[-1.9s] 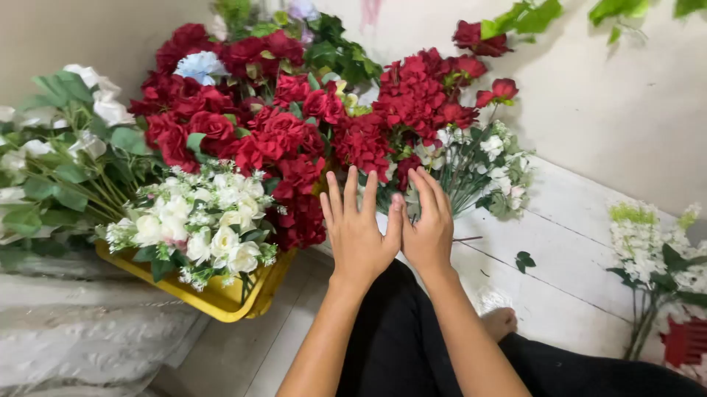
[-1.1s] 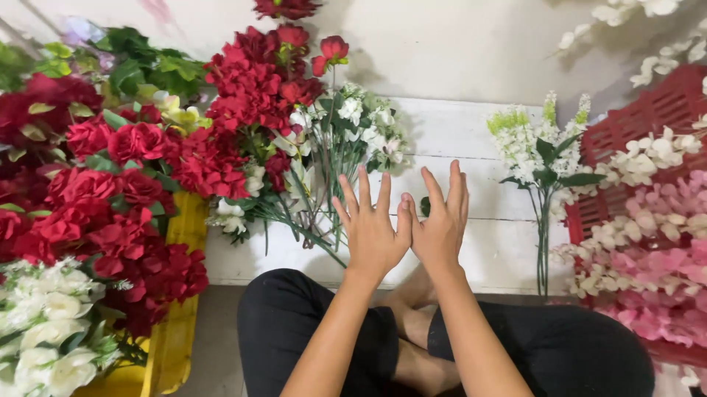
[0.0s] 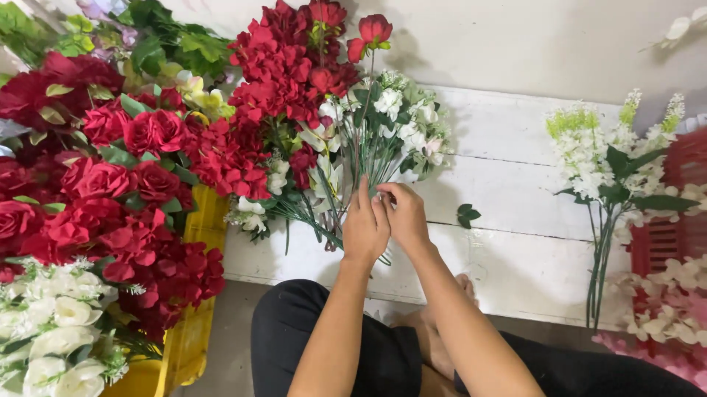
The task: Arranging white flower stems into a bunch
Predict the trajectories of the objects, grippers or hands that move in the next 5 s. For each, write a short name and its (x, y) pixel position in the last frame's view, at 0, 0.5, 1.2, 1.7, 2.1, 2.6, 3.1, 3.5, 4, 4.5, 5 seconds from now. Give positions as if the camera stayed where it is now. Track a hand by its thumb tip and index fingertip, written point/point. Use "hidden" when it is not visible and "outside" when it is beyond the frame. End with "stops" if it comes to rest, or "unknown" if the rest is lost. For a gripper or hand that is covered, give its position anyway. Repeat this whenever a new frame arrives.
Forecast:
white rose bunch with green stems: (411, 141) (400, 144) (413, 142) (435, 121) (424, 124) (483, 120) (461, 168) (508, 268) (523, 311) (575, 364) (532, 302)
left hand: (377, 201)/(365, 179) (369, 200)/(359, 185) (381, 198)/(362, 187) (395, 202)/(373, 190) (408, 220)/(399, 191) (420, 228)/(397, 200) (442, 237)/(388, 186) (472, 279)/(381, 215) (434, 302)/(396, 251) (484, 330)/(456, 278) (507, 367)/(499, 320)
right hand: (381, 194)/(375, 189) (368, 201)/(373, 197) (374, 206)/(375, 209) (404, 194)/(414, 191) (398, 208)/(413, 193) (439, 200)/(453, 188) (454, 237)/(451, 226) (445, 268)/(450, 256) (475, 277)/(487, 254) (514, 299)/(508, 284) (498, 291)/(492, 284)

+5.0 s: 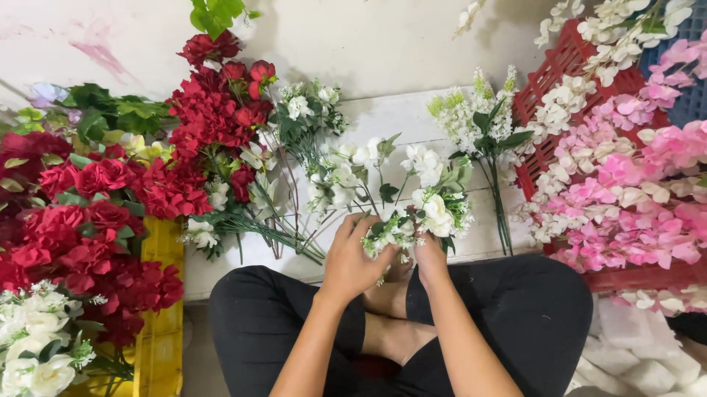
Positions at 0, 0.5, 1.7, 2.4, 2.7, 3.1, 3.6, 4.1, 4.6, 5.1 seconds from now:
white rose bunch with green stems: (392, 198) (392, 192) (396, 208) (377, 200) (376, 198) (375, 197) (370, 200) (382, 198) (383, 199) (377, 201)
left hand: (396, 251)/(381, 221) (372, 229)/(366, 226) (398, 266)/(408, 248) (393, 244)/(399, 223) (376, 227)/(377, 217) (412, 254)/(389, 229) (389, 250)/(398, 219) (375, 236)/(375, 219) (403, 269)/(411, 215) (370, 220)/(364, 218)
right hand: (413, 226)/(414, 226) (412, 215)/(440, 214) (418, 245)/(421, 229) (411, 249)/(418, 225) (401, 243)/(409, 227) (399, 250)/(407, 203) (408, 258)/(403, 244) (399, 244)/(411, 219) (413, 231)/(424, 218) (434, 225)/(416, 217)

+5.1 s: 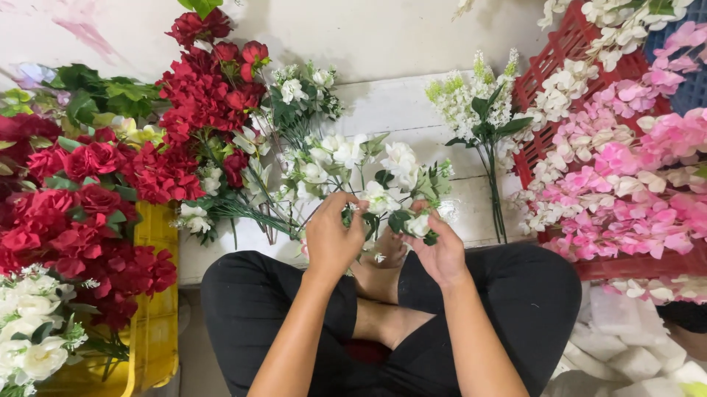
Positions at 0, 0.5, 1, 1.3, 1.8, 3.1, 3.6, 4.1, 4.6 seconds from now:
white rose bunch with green stems: (373, 187) (365, 196) (369, 190) (370, 185) (364, 196) (405, 186) (393, 176) (370, 181) (380, 187)
left hand: (366, 207)/(360, 205) (382, 225)/(381, 221) (387, 238)/(387, 217) (371, 216)/(367, 200) (343, 191)/(335, 189) (392, 222)/(392, 197) (391, 198)/(377, 187) (389, 199)/(370, 193) (372, 214)/(372, 171)
right hand: (432, 213)/(413, 205) (396, 261)/(398, 199) (398, 239)/(405, 218) (400, 217)/(408, 209) (419, 237)/(416, 234) (402, 229)/(407, 216) (394, 221)/(405, 203) (393, 233)/(399, 206) (401, 214)/(410, 212)

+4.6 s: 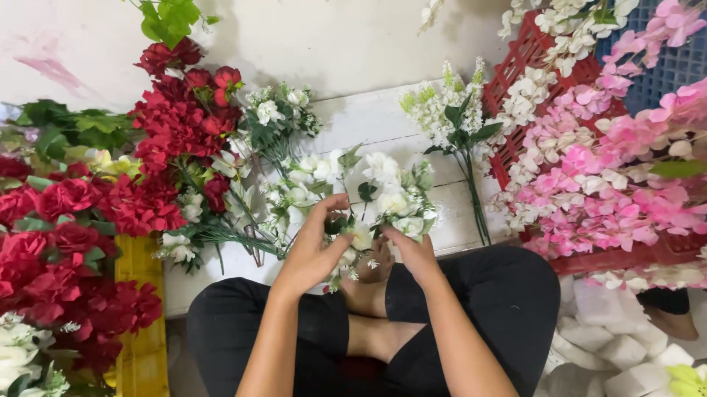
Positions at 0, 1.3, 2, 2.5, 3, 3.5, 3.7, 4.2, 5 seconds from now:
white rose bunch with green stems: (356, 207) (385, 221) (383, 215) (360, 203) (354, 203) (354, 202) (363, 205) (387, 221) (391, 197)
left hand: (348, 236)/(345, 194) (361, 218)/(345, 187) (352, 217)/(334, 179) (351, 239)/(331, 214) (347, 235)/(332, 218) (360, 252)/(354, 221) (370, 253)/(361, 217) (336, 206)/(315, 179) (330, 209)/(319, 197)
right hand: (379, 230)/(388, 226) (393, 252)/(390, 251) (391, 238)/(387, 226) (385, 228)/(394, 212) (359, 232)/(375, 221) (366, 248)/(374, 229) (370, 250)/(378, 233) (407, 273)/(412, 260) (410, 288)/(416, 277)

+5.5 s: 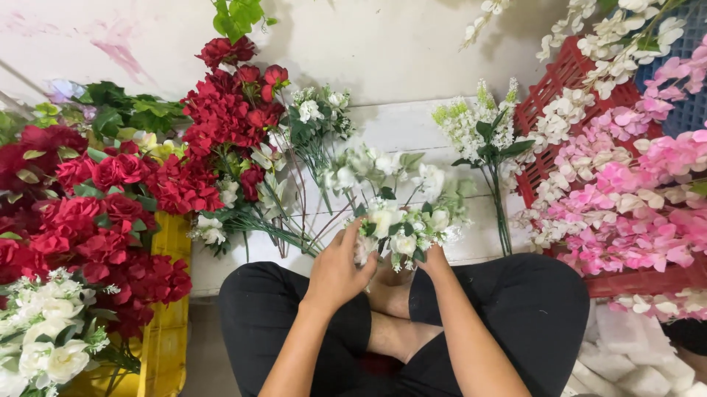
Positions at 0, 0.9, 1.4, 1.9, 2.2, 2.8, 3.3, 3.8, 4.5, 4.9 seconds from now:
white rose bunch with green stems: (398, 210) (381, 218) (375, 207) (376, 202) (366, 200) (387, 192) (371, 194) (348, 212) stops
left hand: (375, 257)/(361, 221) (370, 252)/(369, 235) (367, 229)/(354, 222) (358, 222)/(345, 219) (355, 236)/(362, 196) (360, 241)/(381, 209) (381, 238)/(373, 217) (394, 246)/(372, 238) (387, 257)/(383, 229) (391, 244)/(378, 235)
right hand: (401, 272)/(410, 264) (404, 265)/(413, 265) (416, 255)/(418, 257) (396, 235)/(397, 222) (391, 233)/(399, 211) (400, 227)/(433, 196) (406, 257)/(414, 203) (398, 253)/(404, 223) (409, 246)/(410, 226) (412, 239)/(414, 218)

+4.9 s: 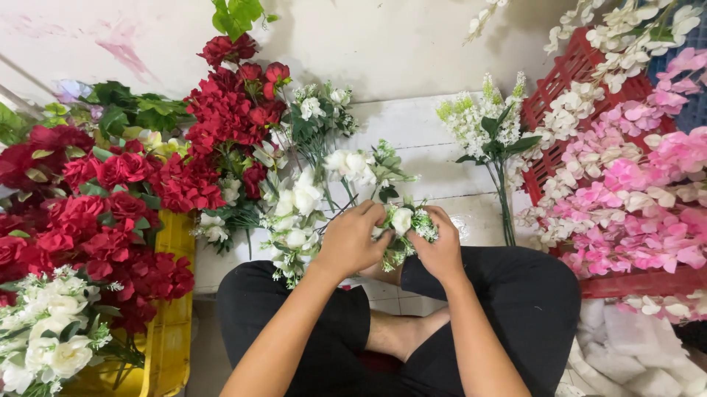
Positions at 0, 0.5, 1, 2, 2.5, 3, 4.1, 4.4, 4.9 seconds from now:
white rose bunch with green stems: (351, 210) (355, 209) (355, 209) (385, 207) (373, 204) (367, 199) (372, 206) (365, 209) (369, 203)
left hand: (390, 237)/(377, 228) (389, 239)/(382, 215) (392, 248)/(396, 224) (367, 268)/(352, 209) (360, 238)/(343, 209) (360, 225)/(348, 214) (341, 246)/(352, 222) (336, 271)/(362, 231) (349, 255)/(351, 237)
right hand: (412, 233)/(415, 212) (418, 229)/(424, 212) (412, 231)/(422, 209) (426, 221)/(451, 186) (407, 239)/(433, 199) (405, 229)/(425, 197) (401, 236)/(412, 224) (398, 270)/(400, 219) (406, 256)/(416, 198)

